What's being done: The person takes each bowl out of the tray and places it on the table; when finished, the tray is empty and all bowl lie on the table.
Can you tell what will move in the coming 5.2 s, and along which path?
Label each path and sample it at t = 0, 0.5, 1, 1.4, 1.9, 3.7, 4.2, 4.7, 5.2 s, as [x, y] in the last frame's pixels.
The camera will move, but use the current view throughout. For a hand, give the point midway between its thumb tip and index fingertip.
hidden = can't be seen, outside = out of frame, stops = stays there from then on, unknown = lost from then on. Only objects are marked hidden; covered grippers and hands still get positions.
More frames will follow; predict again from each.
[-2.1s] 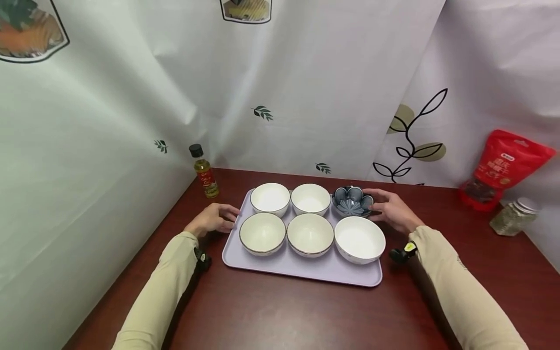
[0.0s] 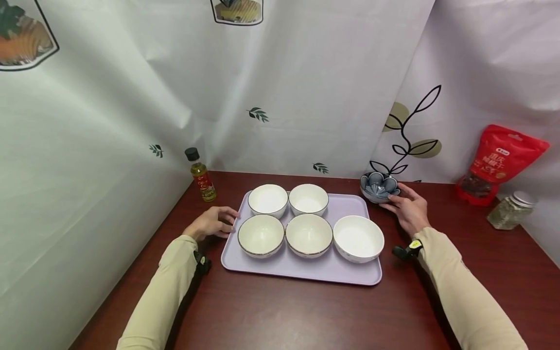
wide white bowl: [359, 239] [359, 239] [359, 239] [359, 239] [358, 239] [408, 220] [427, 200] [423, 192] [422, 189]
right hand: [394, 190] [391, 188] [394, 189] [391, 210] [374, 235] [425, 217] [445, 203] [439, 193] [437, 192]

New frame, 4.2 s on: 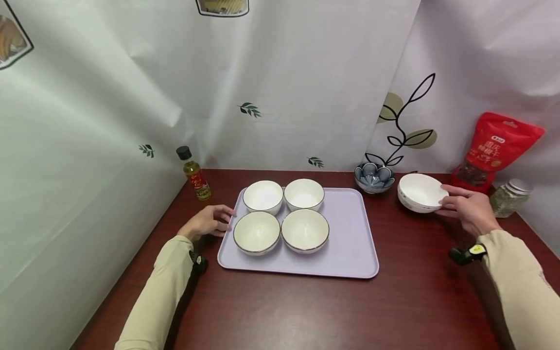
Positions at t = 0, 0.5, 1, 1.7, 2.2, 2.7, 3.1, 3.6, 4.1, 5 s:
wide white bowl: [423, 193] [419, 184] stops
cream bowl with brown rim: [304, 231] [304, 231] [304, 231] [304, 231] [304, 231] [305, 231] [305, 231] [318, 232] [368, 220] [387, 210]
right hand: [441, 194] [434, 185] [432, 184] [393, 191] [328, 225] [310, 230] [308, 230] [323, 230] [374, 219] [395, 209]

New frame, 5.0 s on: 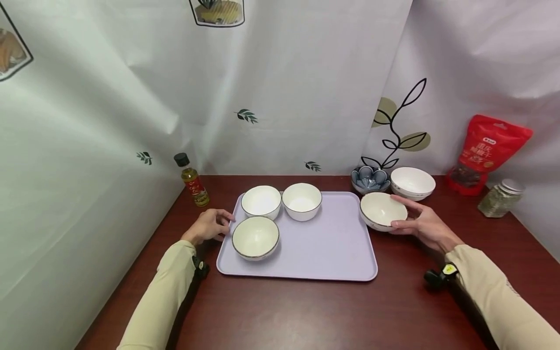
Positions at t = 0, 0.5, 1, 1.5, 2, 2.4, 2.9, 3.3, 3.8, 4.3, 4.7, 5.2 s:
white bowl with thin dark rim: [302, 201] [302, 201] [302, 201] [302, 201] [302, 200] [302, 201] [302, 204] [311, 205] [345, 209] [414, 213] [448, 216] [436, 218]
right hand: [391, 211] [392, 210] [390, 202] [329, 196] [307, 196] [306, 196] [311, 200] [320, 200] [356, 203] [430, 207] [469, 215] [455, 217]

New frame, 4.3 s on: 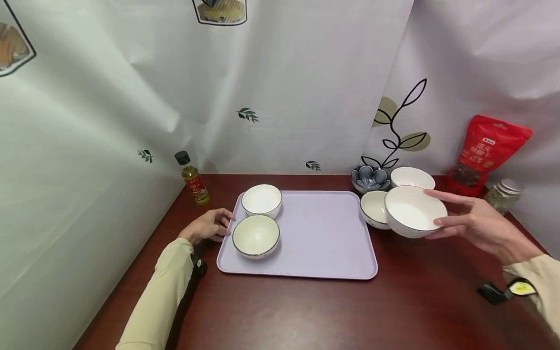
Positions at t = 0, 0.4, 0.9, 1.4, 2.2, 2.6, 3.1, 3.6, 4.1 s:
white bowl with thin dark rim: [415, 211] [448, 215] [437, 217] [433, 215] stops
right hand: [430, 206] [469, 214] [455, 216] [451, 215] [444, 206] [449, 199] [370, 206] [283, 228] [259, 228]

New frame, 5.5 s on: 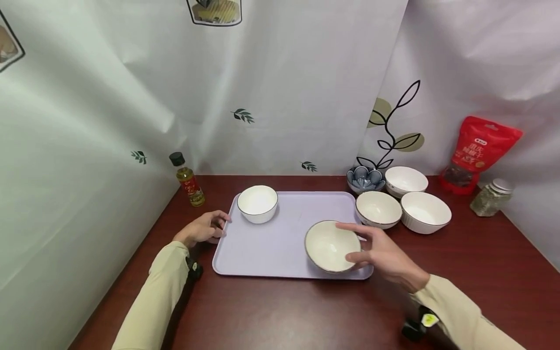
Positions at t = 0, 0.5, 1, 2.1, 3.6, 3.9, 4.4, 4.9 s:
cream bowl with brown rim: [333, 247] [380, 246] [402, 252] [398, 250] stops
right hand: [338, 244] [386, 244] [410, 251] [405, 249] [294, 188] [271, 196] [262, 198] [267, 199]

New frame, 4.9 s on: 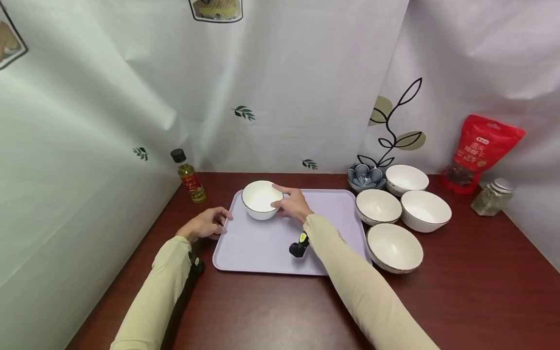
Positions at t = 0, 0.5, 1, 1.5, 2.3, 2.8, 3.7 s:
white bowl with thin dark rim: [263, 199] [273, 188] [317, 172] [381, 189] [448, 219] [463, 243] hidden
right hand: [267, 197] [277, 186] [326, 170] [393, 185] [472, 220] [486, 247] unknown

